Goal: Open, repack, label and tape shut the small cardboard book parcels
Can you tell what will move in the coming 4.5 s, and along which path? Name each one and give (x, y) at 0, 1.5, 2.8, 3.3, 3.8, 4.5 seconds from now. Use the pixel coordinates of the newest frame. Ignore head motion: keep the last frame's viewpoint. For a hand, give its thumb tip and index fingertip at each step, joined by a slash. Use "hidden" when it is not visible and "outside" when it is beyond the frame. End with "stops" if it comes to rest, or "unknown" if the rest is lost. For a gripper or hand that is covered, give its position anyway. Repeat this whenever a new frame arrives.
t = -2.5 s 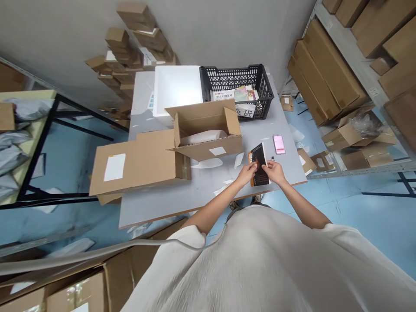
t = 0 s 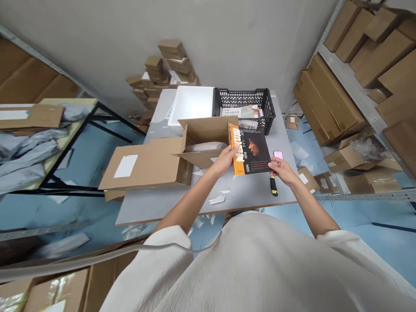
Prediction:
black and orange book: (250, 151) (196, 103) (199, 117) stops
open small cardboard box: (207, 144) (207, 144) (211, 144) (213, 144) (232, 132) (319, 150)
left hand: (242, 147)/(241, 148) (173, 115)/(168, 113) (183, 162)/(187, 152) (187, 153)/(186, 148) (198, 135)/(203, 132) (284, 144)/(287, 138)
right hand: (266, 164)/(267, 161) (199, 106)/(204, 106) (243, 154)/(241, 145) (239, 149)/(247, 140) (264, 142)/(272, 133) (340, 179)/(349, 173)

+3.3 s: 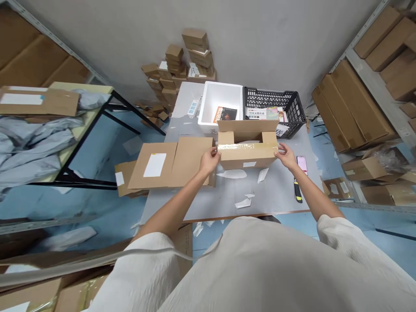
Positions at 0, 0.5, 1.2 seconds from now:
open small cardboard box: (248, 146) (275, 137) (362, 162)
left hand: (222, 153)/(218, 148) (242, 137)/(243, 133) (322, 152)/(324, 146)
right hand: (273, 152)/(277, 143) (305, 149)/(309, 140) (379, 192)/(383, 185)

